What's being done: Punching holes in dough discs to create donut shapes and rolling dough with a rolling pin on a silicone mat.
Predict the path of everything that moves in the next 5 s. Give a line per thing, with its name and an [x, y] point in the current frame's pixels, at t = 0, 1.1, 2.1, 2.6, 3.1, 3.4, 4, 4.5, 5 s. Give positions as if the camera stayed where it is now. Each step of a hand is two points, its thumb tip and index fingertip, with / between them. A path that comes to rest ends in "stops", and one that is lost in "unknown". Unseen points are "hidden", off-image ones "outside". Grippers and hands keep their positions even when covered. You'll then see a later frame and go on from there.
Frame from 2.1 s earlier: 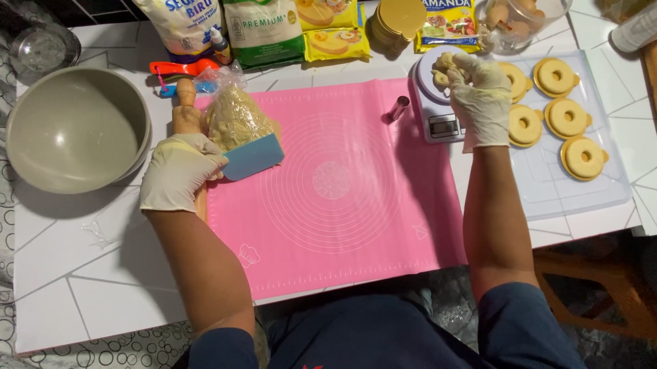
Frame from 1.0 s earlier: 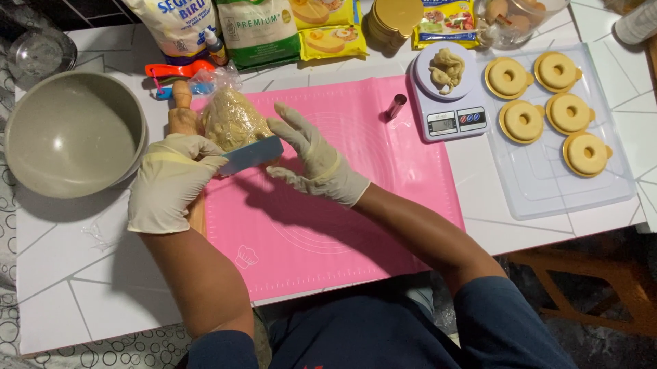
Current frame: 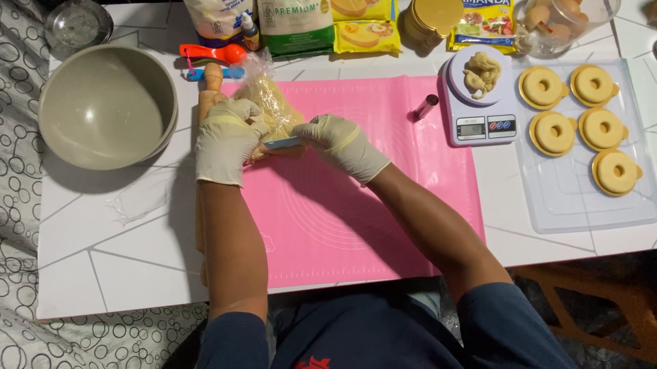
blue plastic dough scraper: [284, 142] [286, 146] [305, 140] [296, 125] [274, 130] [277, 133] [275, 135] [276, 136] [270, 126]
small scrap of dough: hidden hidden [293, 158] [286, 164] [331, 150] [366, 147] [488, 67] hidden hidden
left hand: [264, 125]/[261, 122] [280, 123]/[253, 111] [273, 128]/[270, 127] [276, 120]/[275, 130] [253, 123]/[255, 125] [262, 134]/[259, 131] [245, 138]/[238, 126] [242, 132]/[232, 136] [322, 149]/[323, 137]
right hand: [305, 137]/[292, 134] [310, 150]/[301, 147] [312, 142]/[304, 123] [289, 163]/[279, 145] [330, 163]/[324, 137] [363, 153]/[362, 138] [489, 72]/[489, 65] [516, 60]/[512, 53] [357, 192]/[348, 162]

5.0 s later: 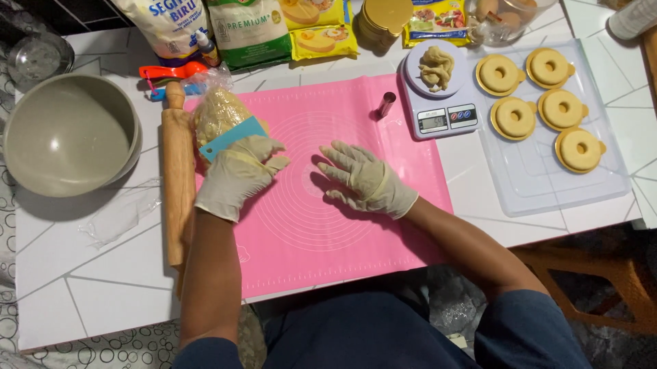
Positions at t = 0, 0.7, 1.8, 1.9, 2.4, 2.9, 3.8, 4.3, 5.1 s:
palm-sized portion of dough: [435, 68] [435, 68] [433, 67] [433, 67] [438, 73] [344, 158] [335, 166] [335, 169] [341, 166]
left hand: [285, 158]/[286, 146] [299, 180]/[291, 158] [297, 166]/[298, 171] [297, 166]/[297, 173] [302, 165]/[297, 173] [308, 186]/[303, 160] [302, 169]/[298, 170] [304, 190]/[305, 157] [314, 190]/[307, 156]
right hand: [325, 196]/[311, 168] [358, 180]/[347, 160] [439, 73]/[439, 76] [440, 75]/[435, 78] [433, 81]/[430, 67] [339, 169]/[335, 164] [342, 178]/[331, 155] [341, 186]/[336, 160] [357, 180]/[350, 168]

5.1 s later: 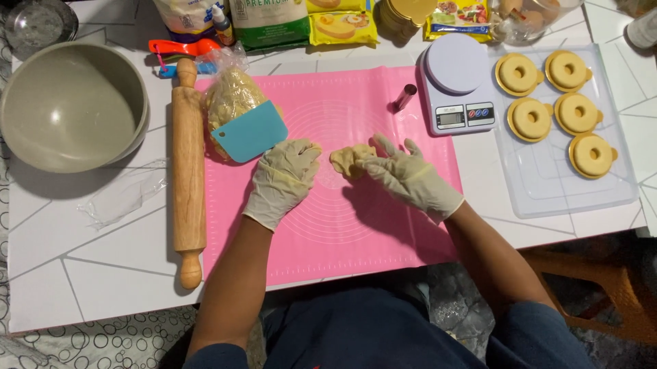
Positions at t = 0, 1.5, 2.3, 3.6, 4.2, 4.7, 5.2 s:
right hand: [369, 175]/[361, 162] [363, 175]/[367, 146] [343, 185]/[343, 162] [351, 201]/[344, 178] [351, 202]/[341, 179] [340, 190]/[332, 168] [343, 172]/[337, 148]

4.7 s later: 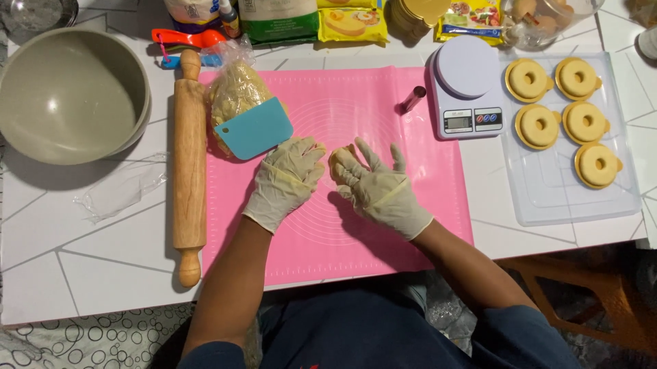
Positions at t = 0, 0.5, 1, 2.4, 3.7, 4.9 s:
palm-sized portion of dough: [345, 165] [344, 166] [340, 164] [355, 180] hidden [337, 163]
left hand: [328, 180]/[320, 148] [327, 180]/[320, 149] [315, 169]/[313, 151] [316, 166]/[314, 148] [305, 175]/[314, 151] [310, 171]/[317, 151]
right hand: [342, 189]/[334, 166] [345, 171]/[340, 147] [339, 178]/[339, 158] [358, 203]/[350, 188] [329, 195]/[321, 166] [353, 160]/[334, 146]

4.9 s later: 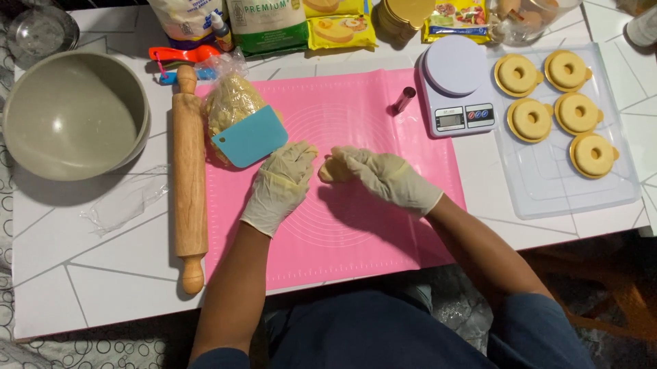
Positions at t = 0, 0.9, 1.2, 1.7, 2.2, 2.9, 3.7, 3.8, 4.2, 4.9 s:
palm-sized portion of dough: [335, 169] [321, 174] [332, 167] [345, 169] [346, 169] [342, 162] [343, 166] [341, 166] [346, 161] [348, 172]
left hand: [309, 178]/[315, 158] [303, 168]/[302, 149] [308, 171]/[311, 154] [307, 175]/[308, 157] [305, 177]/[307, 165] [309, 168]/[309, 157] stops
right hand: [350, 165]/[330, 152] [320, 194]/[306, 176] [328, 170]/[329, 177] [349, 184]/[345, 179] [353, 199]/[336, 182] [339, 180]/[337, 150] [334, 206]/[325, 178] [336, 203]/[325, 178] [334, 178]/[341, 154] [340, 199]/[331, 175]

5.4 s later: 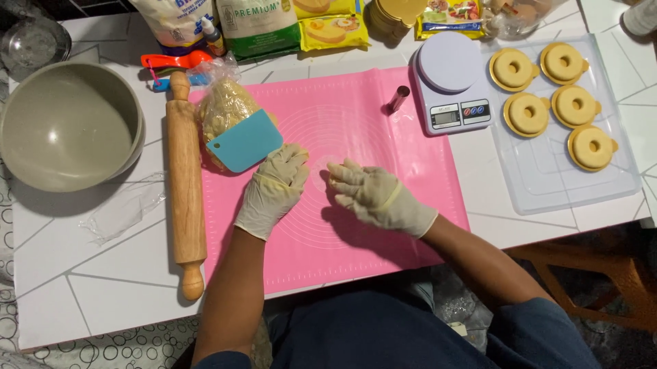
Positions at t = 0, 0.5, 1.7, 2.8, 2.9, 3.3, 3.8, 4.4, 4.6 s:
palm-sized portion of dough: [339, 176] [335, 174] [332, 173] [328, 171] [322, 169] [329, 171] [326, 171] stops
right hand: [350, 187]/[347, 157] [334, 194]/[326, 174] [333, 186]/[309, 173] [324, 198]/[319, 187] [318, 190]/[317, 182] [334, 178]/[317, 165] [329, 175]/[318, 170] [328, 186]/[323, 163] [311, 189]/[314, 165]

